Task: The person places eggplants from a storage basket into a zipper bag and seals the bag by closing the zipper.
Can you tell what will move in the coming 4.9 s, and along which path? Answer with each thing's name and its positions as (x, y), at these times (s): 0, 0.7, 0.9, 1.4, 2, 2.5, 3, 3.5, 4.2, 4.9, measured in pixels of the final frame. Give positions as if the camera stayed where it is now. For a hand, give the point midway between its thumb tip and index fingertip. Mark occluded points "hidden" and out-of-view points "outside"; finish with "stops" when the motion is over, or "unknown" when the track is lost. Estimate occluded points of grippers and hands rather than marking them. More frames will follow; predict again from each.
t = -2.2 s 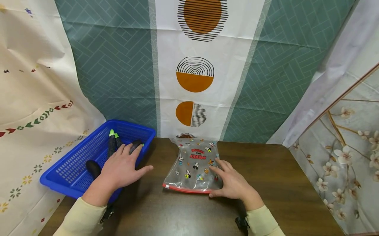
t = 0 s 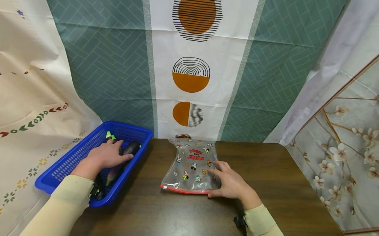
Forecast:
left hand: (125, 148) (126, 154) (126, 155) (126, 158) (126, 159) (125, 159) (125, 159) (124, 158) (123, 154) (122, 152)
right hand: (206, 182) (206, 184) (207, 184) (208, 185) (207, 185) (208, 185) (208, 184) (210, 184) (211, 188) (212, 188)

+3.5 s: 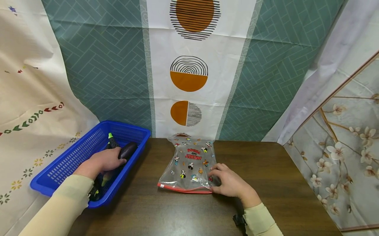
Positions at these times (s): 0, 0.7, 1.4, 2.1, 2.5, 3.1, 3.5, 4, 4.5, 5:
long purple eggplant with green stem: (119, 161) (118, 158) (117, 154) (118, 148) (119, 144) (124, 141) (130, 141) (140, 144) (151, 150) (160, 158)
left hand: (121, 158) (120, 154) (119, 152) (121, 145) (122, 141) (126, 136) (133, 136) (141, 137) (152, 143) (161, 152)

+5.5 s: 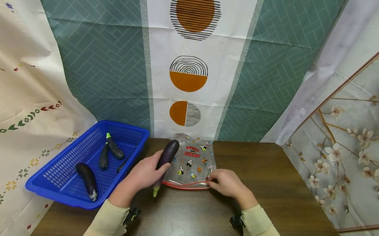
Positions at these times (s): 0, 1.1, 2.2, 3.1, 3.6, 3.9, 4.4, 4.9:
long purple eggplant with green stem: (165, 165) (173, 177) (181, 189) (184, 194) stops
left hand: (165, 158) (176, 173) (185, 186) (188, 192) stops

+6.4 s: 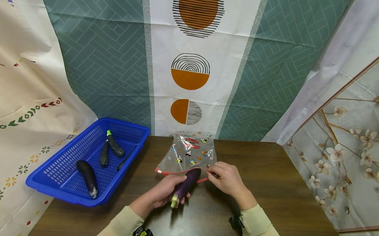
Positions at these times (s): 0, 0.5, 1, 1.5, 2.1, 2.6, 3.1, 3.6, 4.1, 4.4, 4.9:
long purple eggplant with green stem: (187, 185) (186, 180) (186, 179) (189, 178) (190, 174) (190, 172) (189, 167) (189, 163) (189, 161) (189, 158) (190, 156)
left hand: (187, 181) (185, 175) (186, 178) (189, 181) (189, 180) (190, 181) (188, 180) (188, 181) (188, 180) (188, 175) (189, 172)

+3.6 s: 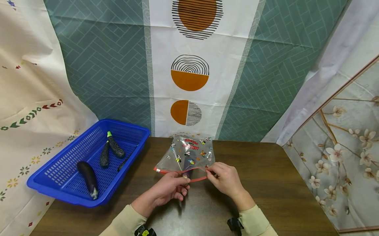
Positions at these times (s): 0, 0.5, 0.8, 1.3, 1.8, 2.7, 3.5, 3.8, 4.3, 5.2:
left hand: (188, 181) (188, 180) (188, 175) (189, 173) (189, 174) (189, 174) (192, 179) (189, 176) (176, 159) (146, 137)

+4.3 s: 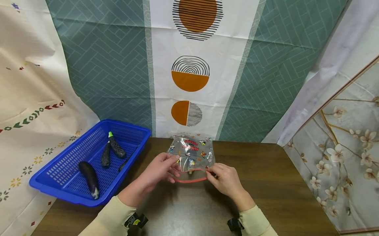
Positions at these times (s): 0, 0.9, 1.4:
left hand: (177, 159) (147, 137) (124, 130)

